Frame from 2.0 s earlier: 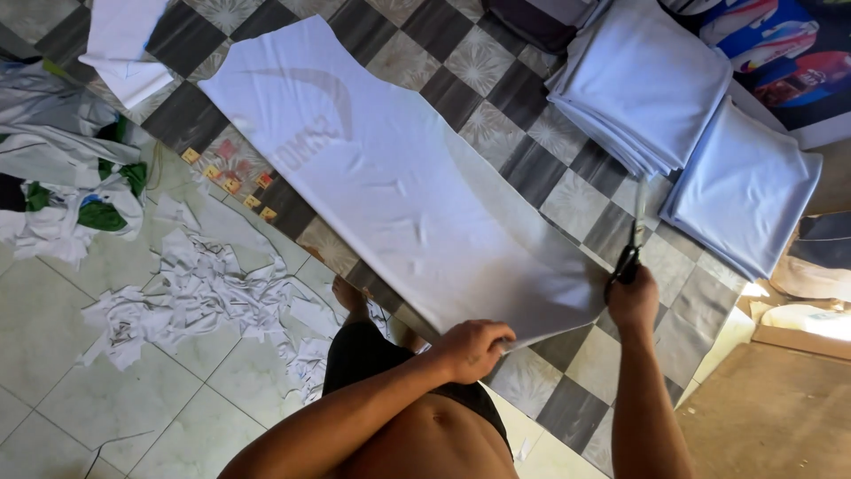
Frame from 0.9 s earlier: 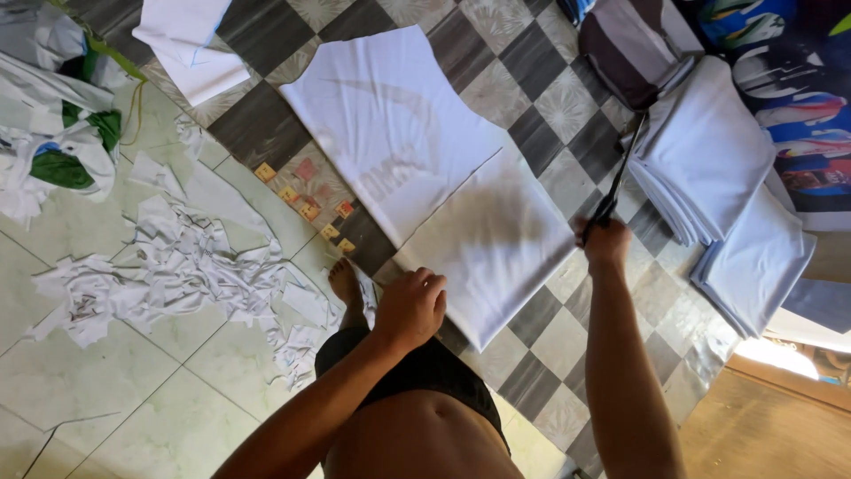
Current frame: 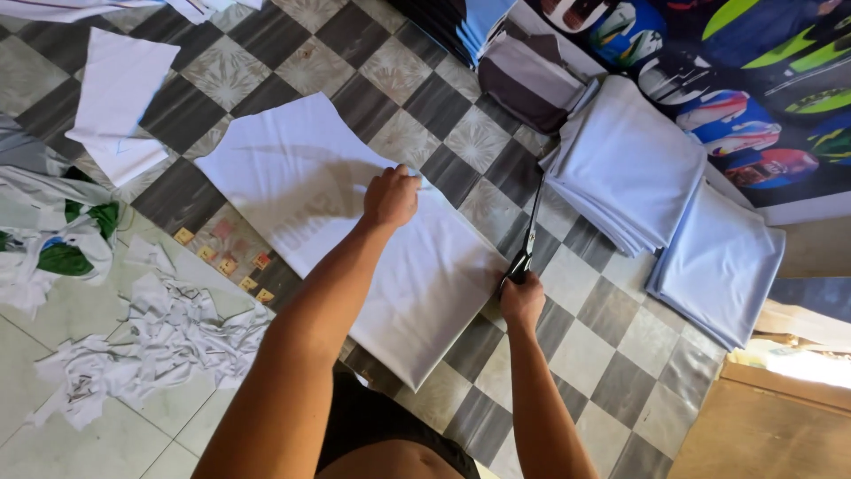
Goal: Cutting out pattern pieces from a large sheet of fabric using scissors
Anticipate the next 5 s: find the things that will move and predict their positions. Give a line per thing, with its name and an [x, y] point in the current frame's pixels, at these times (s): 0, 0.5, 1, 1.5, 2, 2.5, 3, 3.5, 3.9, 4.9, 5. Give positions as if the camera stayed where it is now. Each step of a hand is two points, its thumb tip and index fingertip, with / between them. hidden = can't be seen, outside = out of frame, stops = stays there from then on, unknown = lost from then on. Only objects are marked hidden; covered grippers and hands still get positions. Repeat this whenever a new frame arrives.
black tailor's scissors: [528, 242] [530, 241] [529, 242] [530, 242] [535, 243] [545, 250] [555, 216] [414, 121] [494, 282] [506, 345] [506, 345]
white cut jersey panel: [366, 239] [370, 244] [367, 239] [359, 225] [359, 228] [371, 247] [387, 271] [364, 239] [383, 242] [374, 236] [368, 238]
left hand: [413, 195]/[412, 192] [415, 191]/[414, 187] [412, 191]/[412, 192] [423, 174]/[423, 176] [443, 374]/[442, 365] [447, 387]/[447, 373] [415, 357]/[424, 346] [283, 235]/[288, 227] [300, 259]/[296, 247] [298, 254]/[296, 263] [297, 258]/[300, 264]
right hand: [504, 275]/[514, 279] [506, 274]/[513, 277] [506, 272]/[514, 277] [508, 274]/[514, 277] [510, 278]/[514, 275] [524, 277]/[519, 275] [534, 230]/[532, 229] [391, 145]/[396, 151] [458, 301]/[473, 324] [379, 307]/[392, 315] [377, 312]/[390, 326]

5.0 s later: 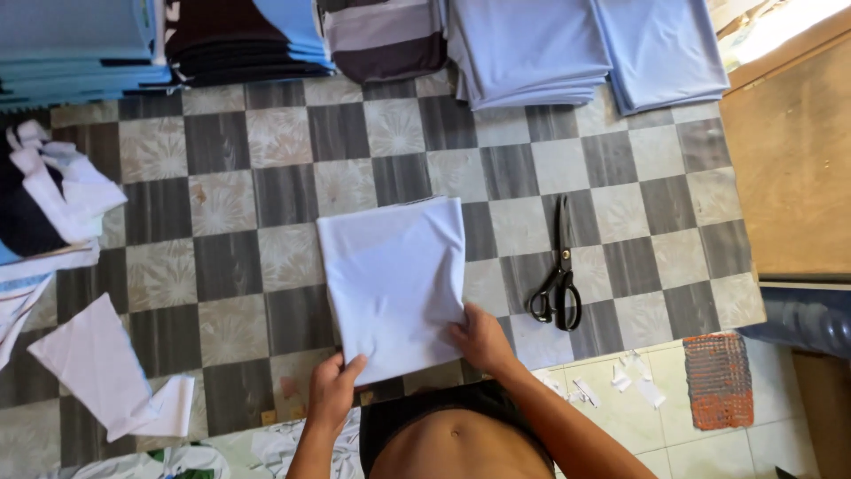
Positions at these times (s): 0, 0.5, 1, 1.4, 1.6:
white cut jersey panel: [394, 286] [584, 296] outside [641, 48] [638, 51]
left hand: [364, 355]/[368, 354] [509, 298]/[514, 289] outside [612, 101]/[606, 103] [606, 116]/[596, 119]
right hand: [453, 329]/[471, 329] [667, 273]/[659, 259] outside [705, 77]/[712, 75] [706, 92]/[713, 90]

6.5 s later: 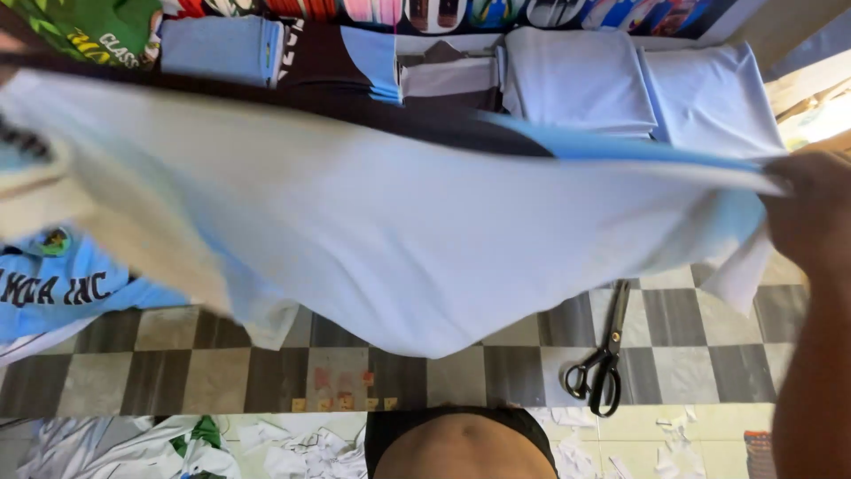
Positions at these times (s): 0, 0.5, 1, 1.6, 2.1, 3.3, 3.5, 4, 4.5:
black tailor's scissors: [609, 353] [609, 353] [609, 353] [609, 353] [609, 353] [609, 353] [609, 353] [599, 360] [658, 383]
blue printed jersey sheet with white reverse: [412, 213] [438, 226] [458, 237] [449, 281] [454, 296] [440, 310] [439, 312] [442, 292] [427, 295]

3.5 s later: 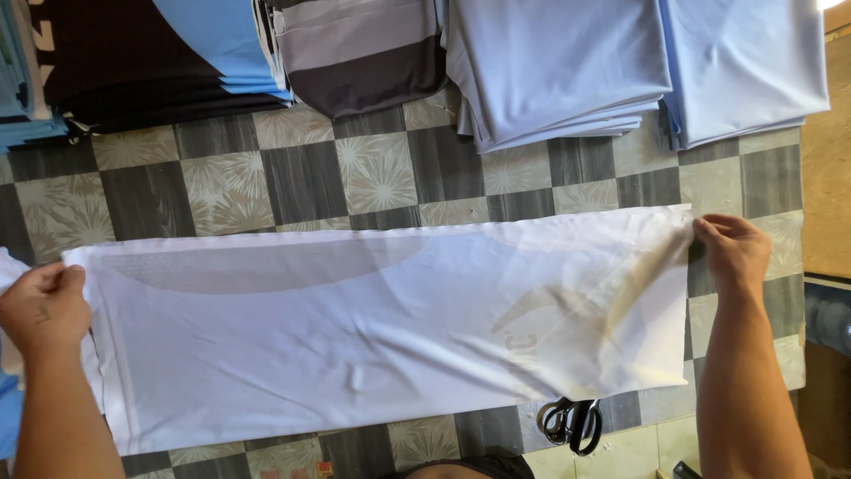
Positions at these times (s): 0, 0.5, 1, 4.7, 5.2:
black tailor's scissors: [572, 420] [575, 414] [636, 415] [734, 335] [734, 335]
blue printed jersey sheet with white reverse: [392, 326] [390, 320] [373, 329] [365, 343] [364, 341]
left hand: [76, 265]/[67, 266] [198, 405]/[148, 398] [183, 443]/[143, 453] unknown
right hand: [695, 221]/[706, 217] [566, 411]/[591, 400] [623, 406]/[636, 416] [640, 213]/[645, 207] [638, 199]/[640, 200]

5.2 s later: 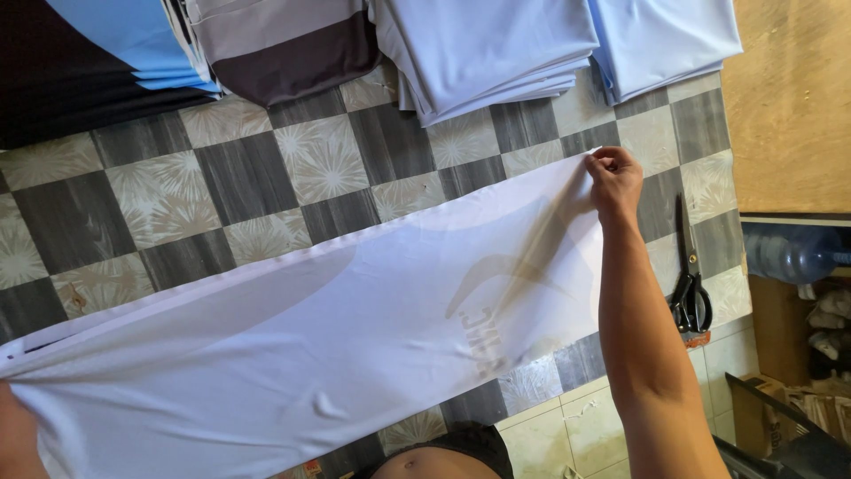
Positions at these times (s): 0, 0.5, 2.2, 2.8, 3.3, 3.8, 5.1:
black tailor's scissors: [690, 273] [690, 273] [631, 358] outside outside outside outside
blue printed jersey sheet with white reverse: [339, 339] [335, 337] [421, 268] stops
right hand: [587, 157]/[589, 157] [591, 155]/[597, 150] [618, 357]/[624, 345] outside outside outside outside

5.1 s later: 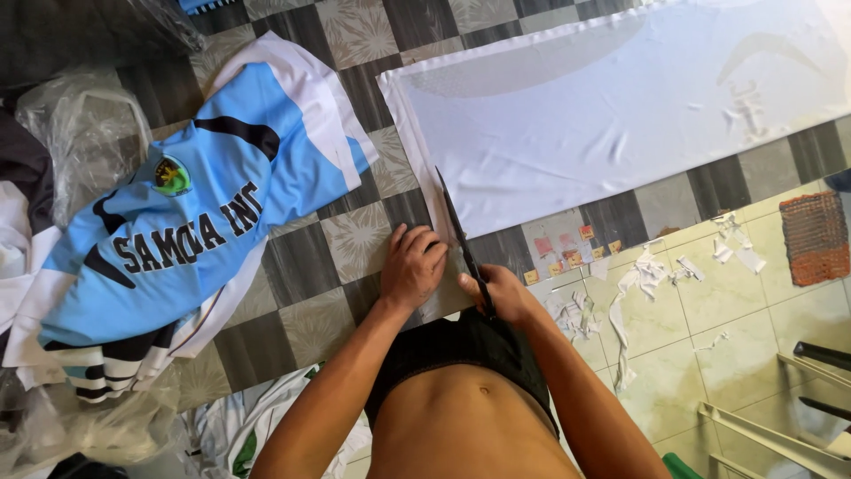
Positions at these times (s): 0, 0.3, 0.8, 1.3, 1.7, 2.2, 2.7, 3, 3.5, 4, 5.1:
black tailor's scissors: [467, 253] [461, 242] [453, 208] [446, 186] [442, 171] [435, 152] [424, 130] [418, 118] [549, 211] [704, 262] [843, 184]
narrow white fabric strip: hidden hidden hidden hidden hidden hidden [417, 154] [420, 172] [428, 218] [417, 199] hidden
left hand: [445, 252]/[444, 250] [443, 255]/[442, 251] [444, 252]/[445, 248] [444, 255]/[442, 251] [446, 252]/[444, 250] [446, 252]/[444, 250] [445, 251]/[442, 250] [445, 262]/[439, 265] [485, 242]/[482, 203] [471, 215]/[455, 183] [467, 184]/[437, 180]
right hand: [452, 275]/[474, 294] [448, 265]/[471, 283] [442, 233]/[463, 254] [433, 210]/[457, 231] [427, 191]/[452, 212] [420, 173]/[448, 194] [405, 142]/[432, 173] [405, 130]/[429, 160] [553, 233]/[532, 249] [706, 274]/[672, 290] [848, 198]/[834, 222]

